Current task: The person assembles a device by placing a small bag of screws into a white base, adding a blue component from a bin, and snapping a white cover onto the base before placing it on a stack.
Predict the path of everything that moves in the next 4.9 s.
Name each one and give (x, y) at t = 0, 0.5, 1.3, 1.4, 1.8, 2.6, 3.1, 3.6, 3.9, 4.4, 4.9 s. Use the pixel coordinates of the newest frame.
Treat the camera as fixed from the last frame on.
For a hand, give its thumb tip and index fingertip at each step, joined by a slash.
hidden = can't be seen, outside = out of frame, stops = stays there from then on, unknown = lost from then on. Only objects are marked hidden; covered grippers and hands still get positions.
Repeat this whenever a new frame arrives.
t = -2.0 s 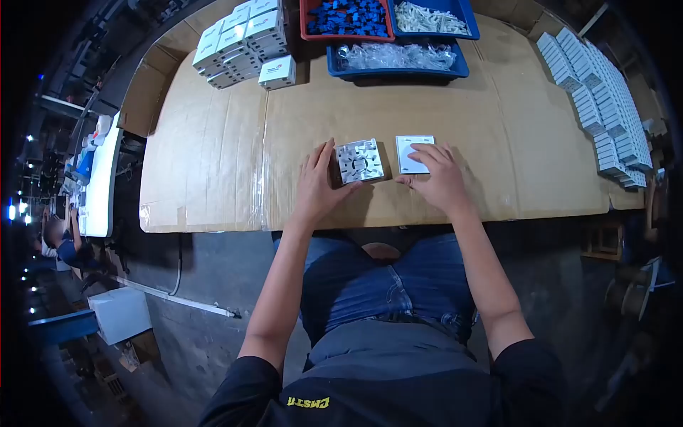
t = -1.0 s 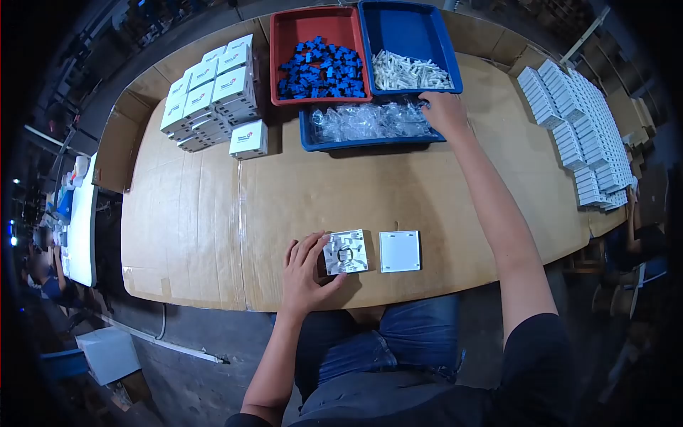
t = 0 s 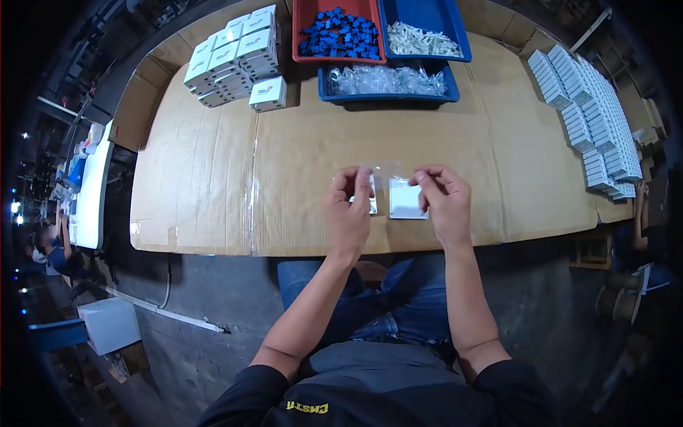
small clear plastic bag: (388, 174) (377, 192) (366, 178) (371, 178) (370, 182) (368, 194) (380, 199) (375, 208) (371, 216) (371, 225) (370, 238)
left hand: (366, 170)/(370, 171) (354, 183)/(362, 188) (366, 198)/(363, 197) (371, 199)/(368, 197) (370, 205)/(370, 199) (363, 200)/(370, 198) (365, 201)/(346, 175) (370, 228)/(372, 199) (369, 233)/(371, 205) (370, 224)/(377, 224) (364, 217)/(380, 228)
right hand: (422, 174)/(417, 169) (396, 175)/(384, 183) (395, 191)/(399, 185) (383, 197)/(384, 192) (381, 199)/(377, 193) (385, 198)/(386, 190) (385, 198)/(381, 191) (380, 208)/(385, 201) (377, 212)/(381, 205) (382, 213)/(368, 215) (377, 217)/(355, 211)

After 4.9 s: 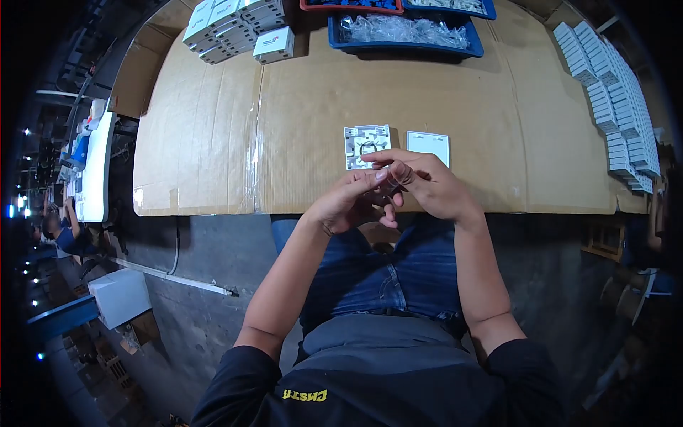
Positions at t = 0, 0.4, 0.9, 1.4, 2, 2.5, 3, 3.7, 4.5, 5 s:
small clear plastic bag: (385, 192) (390, 182) (375, 181) (378, 182) (378, 185) (397, 188) (390, 193) (389, 189) (391, 178) (393, 178)
left hand: (378, 168)/(396, 183) (372, 162)/(398, 175) (360, 159)/(394, 180) (361, 160)/(395, 184) (365, 159)/(397, 186) (386, 166)/(413, 184) (382, 171)/(405, 182) (378, 166)/(405, 184) (379, 159)/(412, 181) (381, 158)/(414, 181)
right hand: (394, 167)/(368, 162) (392, 167)/(369, 164) (467, 30)/(465, 25) outside outside (404, 175)/(404, 171) (388, 177)/(388, 183) (395, 184)/(383, 188) outside outside

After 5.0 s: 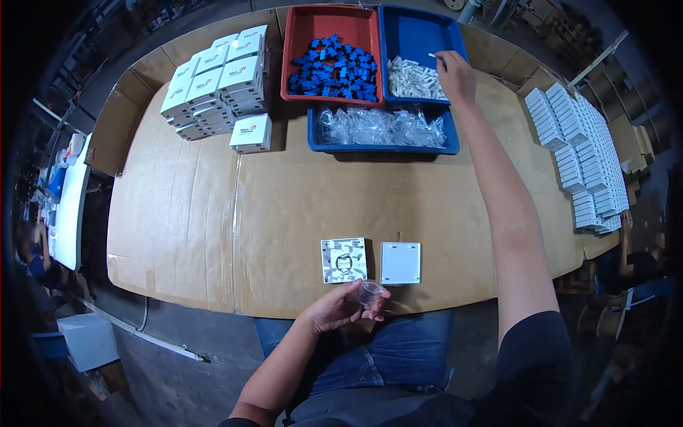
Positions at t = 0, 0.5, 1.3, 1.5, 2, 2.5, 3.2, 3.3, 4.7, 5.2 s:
white plastic wall plug: (433, 56) (423, 163) hidden hidden hidden hidden (374, 293) (370, 295) (364, 290) (367, 296)
left hand: (358, 277)/(388, 295) (353, 273)/(387, 293) (361, 291)/(381, 299) (361, 290)/(381, 297) (357, 286)/(383, 293) (357, 286)/(384, 286) (364, 296)/(366, 291) (363, 298)/(363, 292) (366, 299)/(366, 297) (369, 302)/(371, 295)
right hand: (439, 58)/(438, 54) (432, 172)/(431, 167) (382, 304)/(373, 300) (378, 303)/(369, 298) (378, 309)/(372, 298) (373, 292)/(371, 287) (380, 295)/(378, 286) (378, 298)/(375, 288) (378, 296)/(373, 283) (378, 299)/(376, 290)

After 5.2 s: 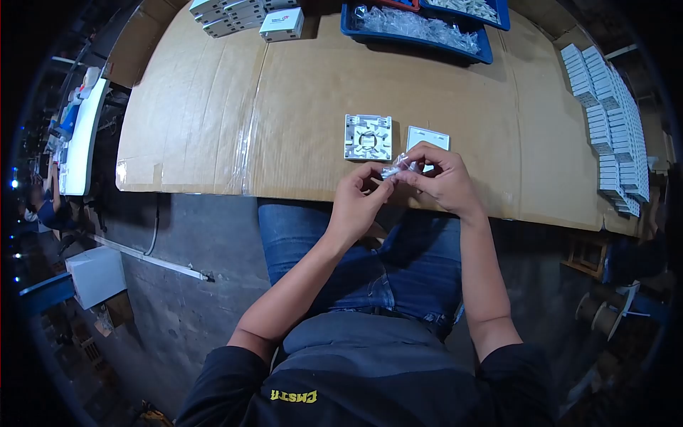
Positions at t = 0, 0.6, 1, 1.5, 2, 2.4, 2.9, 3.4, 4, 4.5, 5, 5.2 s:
left hand: (392, 179)/(395, 174) (382, 167)/(388, 164) (381, 169)/(385, 152) (378, 162)/(389, 152) (393, 173)/(391, 150) (372, 130)/(405, 151) (386, 141)/(408, 159) (377, 137)/(408, 165) (390, 151)/(413, 181) stops
right hand: (403, 175)/(401, 165) (404, 174)/(400, 166) (402, 172)/(400, 168) (404, 168)/(403, 166) (402, 160)/(403, 160) (401, 163)/(400, 163) (403, 157)/(401, 165) (467, 45)/(464, 42) (463, 1)/outside (460, 3)/(458, 0) outside (433, 1)/outside

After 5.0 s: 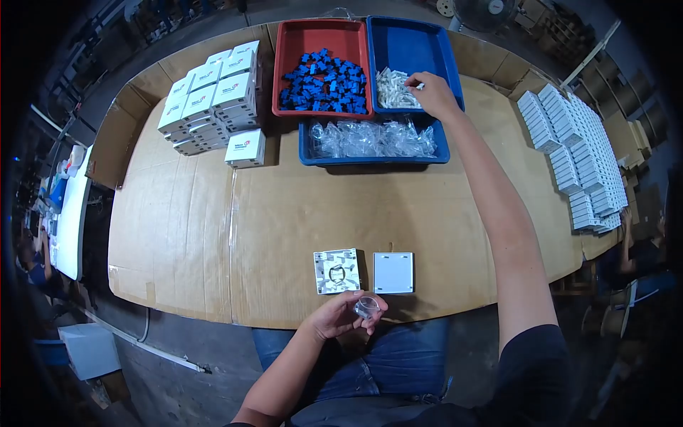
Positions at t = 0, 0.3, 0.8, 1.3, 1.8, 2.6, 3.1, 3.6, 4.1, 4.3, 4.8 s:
small metal screw: hidden hidden hidden (391, 75) (397, 201) hidden hidden hidden hidden hidden hidden
right hand: (410, 89)/(408, 85) (386, 104)/(384, 102) (384, 104)/(382, 102) (391, 78)/(392, 81) (399, 200)/(395, 192) (371, 307)/(371, 308) (362, 307)/(360, 299) (361, 316)/(363, 313) (407, 182)/(409, 184) (423, 125)/(421, 124) (409, 98)/(411, 98)

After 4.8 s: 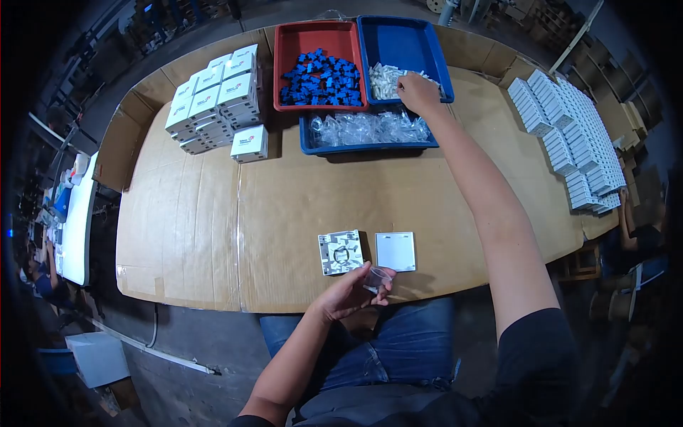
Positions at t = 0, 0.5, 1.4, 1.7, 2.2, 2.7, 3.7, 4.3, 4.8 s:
white plastic wall plug: hidden (403, 81) (392, 267) (378, 276) hidden hidden hidden hidden hidden
right hand: (400, 89)/(402, 89) (401, 85)/(403, 83) (399, 266)/(397, 260) (390, 279)/(388, 271) (379, 288)/(377, 283) (380, 292)/(380, 283) (369, 280)/(367, 275) (407, 174)/(411, 174) (420, 89)/(422, 85)

